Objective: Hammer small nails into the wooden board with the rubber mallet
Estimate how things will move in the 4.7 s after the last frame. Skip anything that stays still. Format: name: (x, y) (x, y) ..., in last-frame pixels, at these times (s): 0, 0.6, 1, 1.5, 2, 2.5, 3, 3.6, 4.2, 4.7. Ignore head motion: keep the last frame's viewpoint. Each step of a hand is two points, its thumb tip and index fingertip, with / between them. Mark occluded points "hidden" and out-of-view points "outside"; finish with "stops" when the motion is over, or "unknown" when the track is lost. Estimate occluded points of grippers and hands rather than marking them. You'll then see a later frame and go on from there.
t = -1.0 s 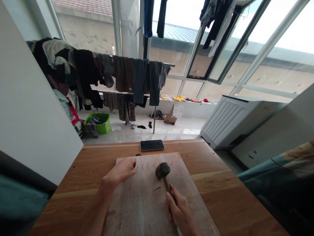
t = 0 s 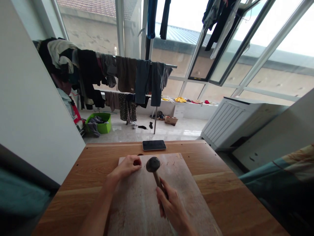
black rubber mallet with white handle: (158, 181) (148, 177) (174, 189) (174, 189) (175, 189) (174, 189) (146, 180) (142, 181) (176, 201) (183, 195)
small metal nail: (159, 188) (159, 188) (159, 188) (145, 176) (133, 166) stops
left hand: (141, 167)/(141, 167) (141, 168)/(140, 167) (154, 180)/(153, 177) (144, 179)/(148, 181) (129, 168)/(132, 170) (134, 168)/(135, 169) (134, 168)/(134, 169) (135, 168)/(135, 167) (132, 169)/(130, 163) (129, 200)/(130, 189)
right hand: (156, 187)/(154, 179) (149, 183)/(148, 176) (173, 193)/(172, 186) (171, 192)/(169, 186) (172, 192)/(169, 186) (171, 193)/(168, 186) (145, 181)/(143, 174) (143, 185)/(141, 182) (171, 205)/(165, 202) (198, 212)/(195, 195)

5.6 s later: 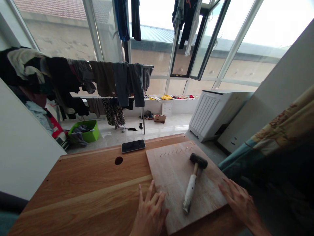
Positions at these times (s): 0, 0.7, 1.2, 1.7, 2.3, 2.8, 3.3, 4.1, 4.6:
pale wooden board: (183, 175) (135, 193) (135, 191) (135, 191) (135, 191) (135, 191) (135, 191) (110, 202) (85, 214)
bunch of small metal nails: (177, 151) (177, 151) (177, 151) (177, 151) (131, 165) (130, 164) (127, 176) (106, 184) (106, 184)
left hand: (164, 209)/(167, 195) (89, 231)/(97, 216) (109, 177)/(110, 170) (112, 169)/(116, 166) (119, 167)/(123, 165) (128, 165)/(132, 163) (124, 173)/(126, 165) (57, 234)/(62, 218) outside/(23, 228)

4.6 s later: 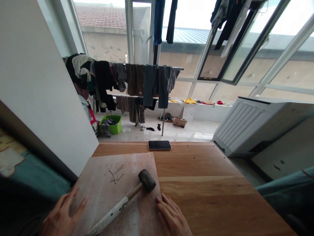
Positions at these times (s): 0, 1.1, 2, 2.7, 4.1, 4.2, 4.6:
black rubber mallet with white handle: (130, 196) (181, 199) (181, 198) (181, 199) (184, 197) (184, 196) (186, 199)
pale wooden board: (118, 193) (160, 192) stops
bunch of small metal nails: (116, 175) (116, 175) hidden (162, 178) hidden hidden (160, 182)
left hand: (81, 199)/(78, 190) (156, 187)/(156, 169) (167, 180)/(169, 169) (165, 179)/(167, 172) (161, 181)/(160, 183) stops
right hand: (160, 215)/(152, 205) (183, 201)/(178, 190) (190, 199)/(186, 191) (184, 202)/(182, 190) (179, 209)/(175, 202) (180, 206)/(176, 198) (181, 200)/(180, 198)

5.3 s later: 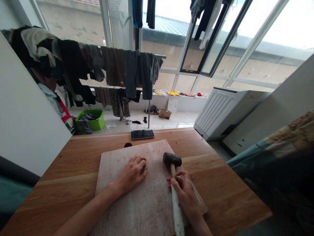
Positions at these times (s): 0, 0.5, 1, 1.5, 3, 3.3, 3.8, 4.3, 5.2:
black rubber mallet with white handle: (174, 180) (174, 179) (174, 178) (179, 180) (171, 160) (171, 160) (172, 160) stops
bunch of small metal nails: (144, 170) (144, 169) (145, 167) hidden (171, 182) stops
small metal nail: hidden hidden hidden hidden hidden hidden (160, 158) (160, 150) (159, 150)
left hand: (145, 171)/(146, 172) (145, 171)/(146, 171) (144, 171)/(145, 171) (151, 175)/(153, 163) (150, 179)/(157, 179) (155, 177)/(160, 185) (159, 158)/(161, 161) (158, 150)/(161, 152) (159, 150)/(160, 150)
right hand: (172, 177)/(177, 177) (172, 178)/(176, 177) (171, 178)/(177, 177) (174, 173)/(174, 177) (166, 156)/(164, 155) (166, 156)/(165, 155) (168, 154)/(168, 156) (169, 153)/(167, 155) (169, 153)/(167, 153)

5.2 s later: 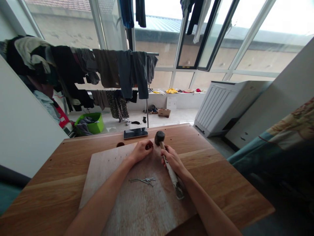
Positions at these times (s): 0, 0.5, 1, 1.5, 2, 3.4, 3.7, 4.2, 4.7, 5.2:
black rubber mallet with white handle: (166, 159) (167, 159) (164, 161) (165, 160) (166, 159) (166, 161) (163, 161) (159, 162) (158, 163) (163, 160)
left hand: (152, 148)/(153, 148) (153, 148)/(153, 148) (152, 148)/(154, 147) (152, 148)/(153, 148) (153, 149)/(153, 147) (147, 146)/(147, 144) (146, 147)/(146, 146) (147, 148)/(147, 147) (146, 149)/(147, 146) (146, 149)/(144, 143)
right hand: (161, 150)/(160, 151) (161, 149)/(159, 146) (158, 154)/(155, 152) (160, 152)/(158, 150) (162, 152)/(159, 149) (161, 153)/(160, 153) (157, 154)/(155, 152) (155, 155)/(151, 150) (153, 158)/(149, 153) (158, 152)/(156, 150)

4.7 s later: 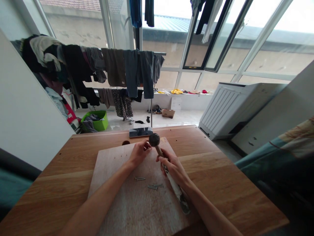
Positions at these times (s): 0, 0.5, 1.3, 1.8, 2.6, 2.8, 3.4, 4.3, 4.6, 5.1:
black rubber mallet with white handle: (164, 163) (169, 161) (172, 161) (172, 161) (172, 162) (172, 161) (172, 162) (172, 161) (172, 159) (156, 166)
small metal nail: (141, 180) (141, 180) (143, 159) (144, 149) stops
left hand: (151, 148)/(153, 145) (152, 148)/(150, 143) (142, 174)/(146, 175) (143, 150)/(146, 150) (144, 150)/(147, 145) (145, 150)/(146, 144) (141, 149)/(147, 148) (144, 150)/(147, 144) (144, 150)/(146, 143) (145, 150)/(146, 148)
right hand: (159, 158)/(155, 152) (164, 153)/(162, 150) (166, 153)/(165, 151) (165, 153)/(164, 150) (165, 153)/(165, 151) (165, 153)/(165, 152) (166, 153)/(165, 150) (166, 153)/(165, 151) (166, 151)/(164, 147) (150, 158)/(147, 153)

